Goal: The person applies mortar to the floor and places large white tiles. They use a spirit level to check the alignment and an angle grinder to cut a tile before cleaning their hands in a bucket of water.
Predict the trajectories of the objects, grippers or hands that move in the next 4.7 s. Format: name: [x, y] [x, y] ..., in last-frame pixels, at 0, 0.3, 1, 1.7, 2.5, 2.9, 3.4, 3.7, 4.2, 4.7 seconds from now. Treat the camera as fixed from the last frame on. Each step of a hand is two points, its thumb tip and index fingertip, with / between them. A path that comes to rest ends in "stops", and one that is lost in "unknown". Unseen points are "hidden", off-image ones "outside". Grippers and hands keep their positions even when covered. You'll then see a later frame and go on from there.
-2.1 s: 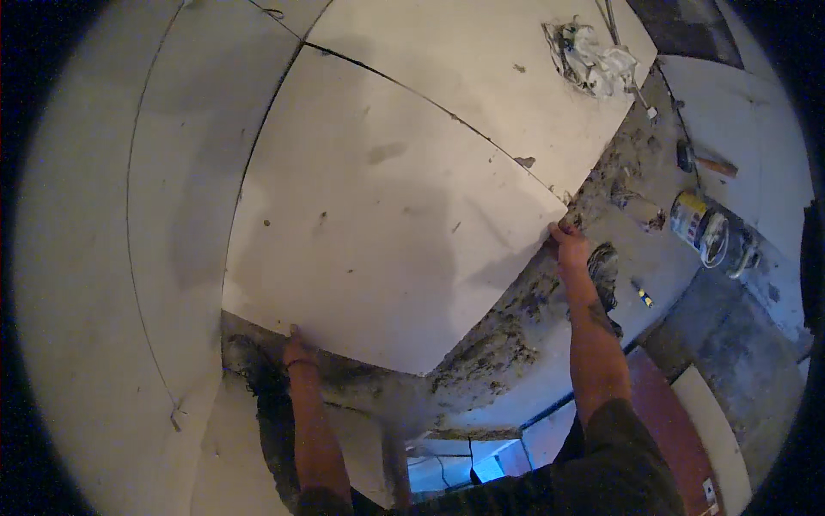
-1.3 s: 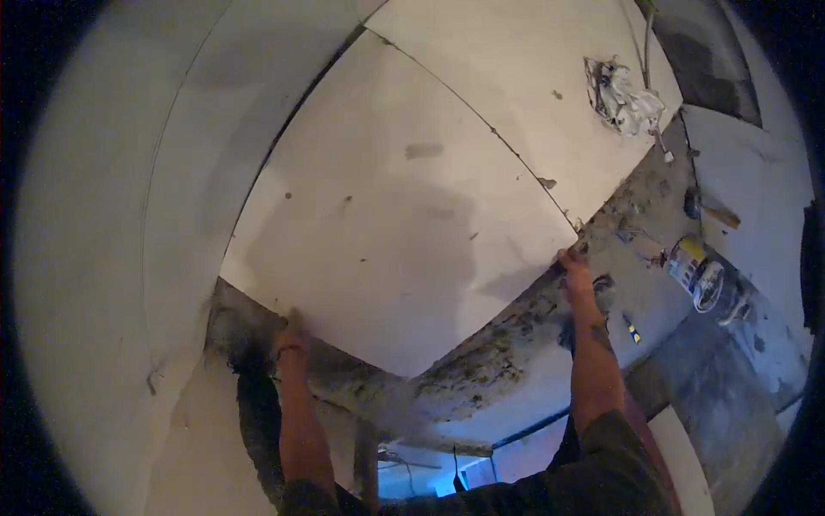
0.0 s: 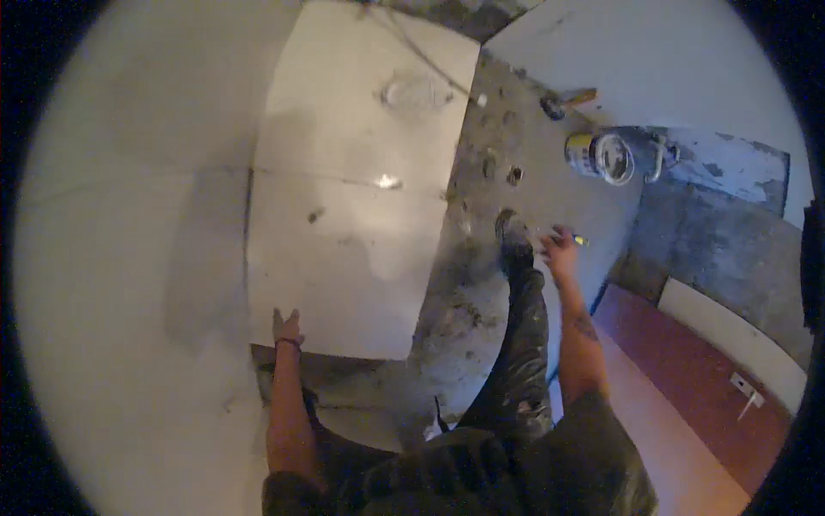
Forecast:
left hand: [302, 318]/[289, 303] [246, 245]/[216, 224] [618, 323]/[575, 302] [640, 249]/[619, 238] [607, 153]/[601, 151] [599, 160]/[591, 160] unknown
right hand: [541, 233]/[550, 224] [660, 178]/[657, 173] [670, 295]/[665, 288] [644, 176]/[637, 160] [602, 156]/[594, 163] [602, 160]/[595, 166] [607, 164]/[599, 166] [607, 159]/[598, 153] [599, 164]/[596, 167] [597, 168]/[594, 163]

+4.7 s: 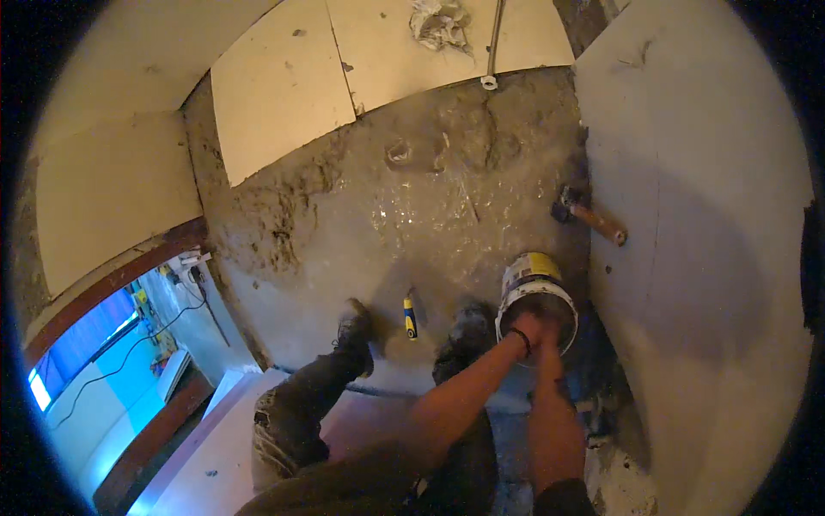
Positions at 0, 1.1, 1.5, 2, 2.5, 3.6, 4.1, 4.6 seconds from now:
left hand: [546, 323]/[542, 312] [540, 429]/[556, 405] [209, 396]/[208, 390] [194, 403]/[195, 390] [222, 424]/[221, 412] [195, 413]/[193, 407] [181, 407]/[181, 403] [192, 410]/[174, 393]
right hand: [525, 320]/[534, 315] [590, 384]/[580, 396] outside/[549, 515] outside outside outside [444, 509]/[447, 491] [457, 508]/[463, 490]

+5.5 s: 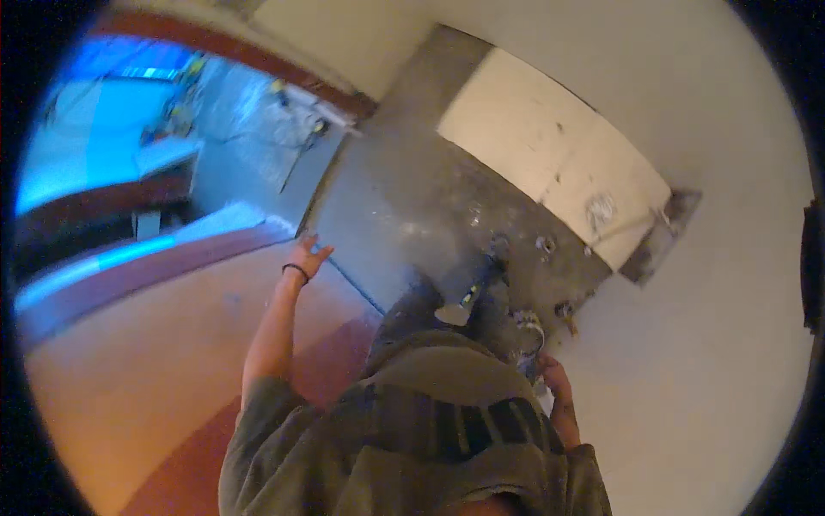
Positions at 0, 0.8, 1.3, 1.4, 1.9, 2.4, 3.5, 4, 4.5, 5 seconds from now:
left hand: [332, 250]/[320, 238] [264, 268]/[264, 269] [213, 246]/[207, 252] [204, 236]/[197, 243] [205, 223]/[202, 231] [175, 206]/[176, 210] [167, 112]/[169, 112] [190, 75]/[194, 72] [205, 49]/[214, 44] [244, 38]/[247, 43]
right hand: [542, 369]/[541, 358] [448, 248]/[452, 244] [297, 184]/[309, 178] [255, 182]/[263, 175] [236, 153]/[243, 149] [192, 145]/[201, 152] [160, 123]/[163, 129] [161, 131]/[164, 138] [194, 116]/[196, 122] [163, 111]/[166, 114]

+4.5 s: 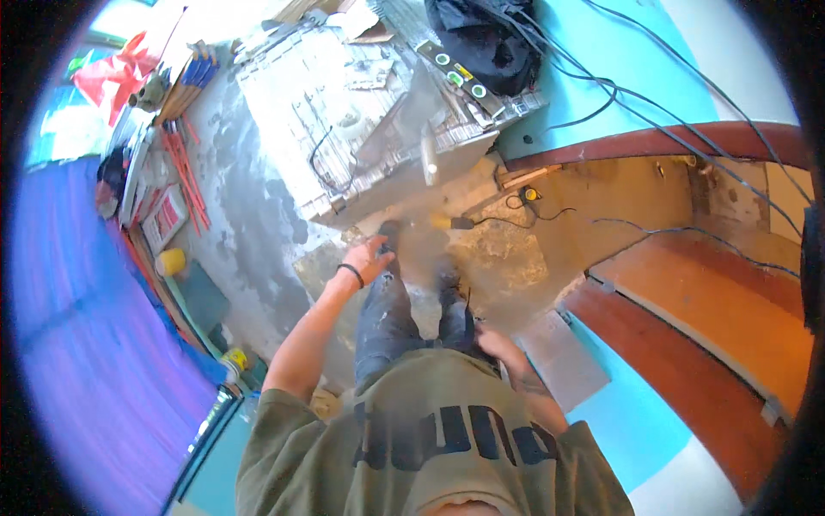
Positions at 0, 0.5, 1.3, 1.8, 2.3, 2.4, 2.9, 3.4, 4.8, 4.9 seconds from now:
trowel with pale handle: [425, 130] [425, 130] [393, 59] [404, 66] [408, 66] [408, 66] [408, 66] [408, 66] hidden hidden
small pencil: hidden hidden hidden hidden hidden [419, 102] [522, 264] [527, 271] hidden hidden
left hand: [383, 255]/[375, 238] [453, 167]/[454, 173] [404, 82]/[405, 92] [416, 114]/[413, 111] [418, 210]/[420, 205] [427, 223]/[429, 219] [481, 206]/[477, 197] [480, 201]/[480, 193] [544, 305]/[533, 305] [565, 302]/[555, 303]
right hand: [472, 333]/[472, 336] [451, 386]/[443, 387] [452, 188]/[454, 182] [438, 127]/[440, 121] [425, 117]/[428, 116] [418, 114]/[421, 113] [514, 260]/[518, 254] [523, 269]/[527, 265] [665, 273]/[666, 272] [664, 274]/[666, 274]

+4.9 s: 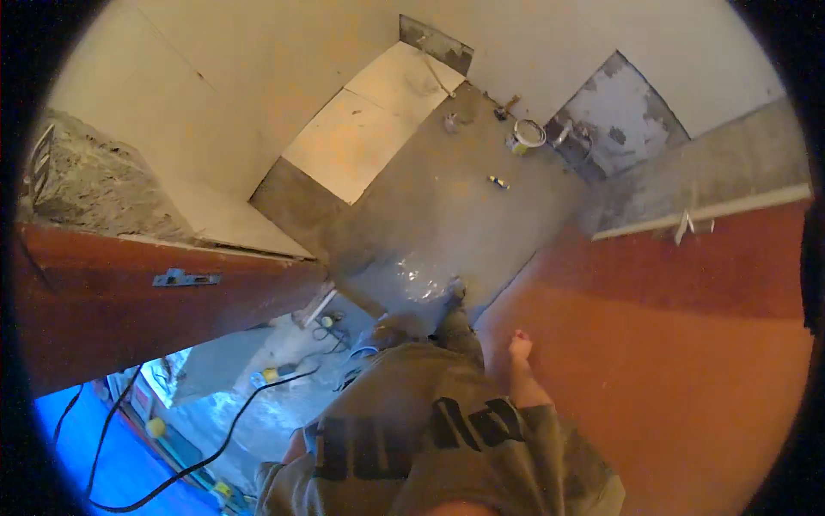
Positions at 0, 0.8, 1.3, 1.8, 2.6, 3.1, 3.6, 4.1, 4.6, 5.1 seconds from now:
long metal straightedge strip: hidden [393, 253] [388, 103] [381, 93] [383, 136] [374, 168] [372, 136] [402, 39] [381, 64] [325, 109]
left hand: [329, 435]/[324, 437] [392, 296]/[385, 299] [406, 150]/[396, 155] [411, 118]/[407, 124] [444, 188]/[438, 197] [418, 218]/[417, 230] [380, 216]/[372, 224] [375, 101]/[364, 101] [339, 103]/[337, 98] [292, 157]/[292, 154]
right hand: [521, 329]/[524, 327] [517, 96]/[520, 99] [479, 73]/[487, 76] [426, 95]/[431, 92] [474, 72]/[478, 72] [538, 136]/[539, 136] [520, 154]/[524, 156] [486, 102]/[488, 103] [417, 73]/[424, 75] [360, 100]/[362, 102]

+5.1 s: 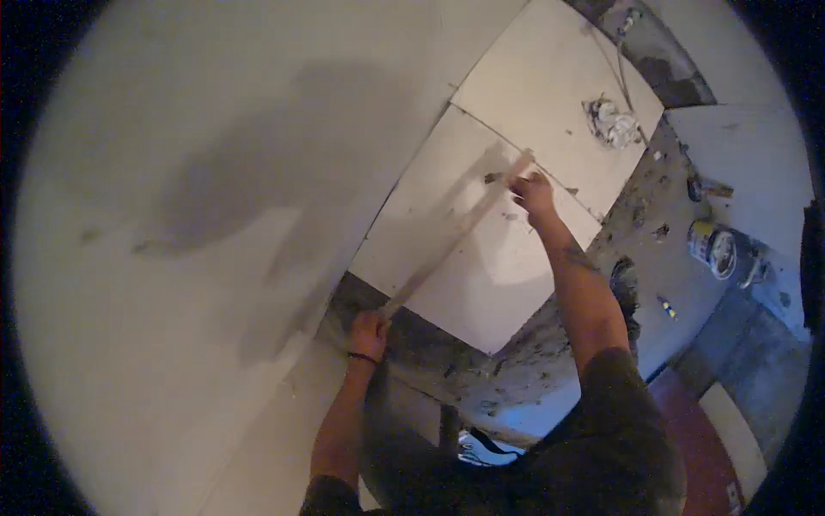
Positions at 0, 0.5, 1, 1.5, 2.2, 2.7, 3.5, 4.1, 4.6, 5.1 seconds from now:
long metal straightedge strip: [454, 241] [397, 199] [394, 200] [396, 198] [389, 209] [398, 203] [392, 202] [392, 194] [389, 203] [387, 203]
small pencil: hidden [458, 135] [458, 125] [464, 118] [460, 122] [456, 124] [452, 120] hidden hidden [428, 145]
left hand: [388, 326]/[384, 316] [361, 278]/[350, 269] [358, 279]/[341, 278] [358, 280]/[339, 281] [343, 293]/[339, 292] [347, 286]/[345, 284] [346, 283]/[345, 281] [347, 289]/[341, 282] [356, 284]/[352, 281] [350, 283]/[340, 280]
right hand: [515, 178]/[518, 178] [443, 143]/[456, 143] [441, 132]/[457, 132] [446, 132]/[462, 128] [436, 142]/[436, 137] [445, 135]/[454, 124] [442, 131]/[452, 119] [437, 137]/[445, 126] [427, 166]/[430, 155] [415, 162]/[427, 143]

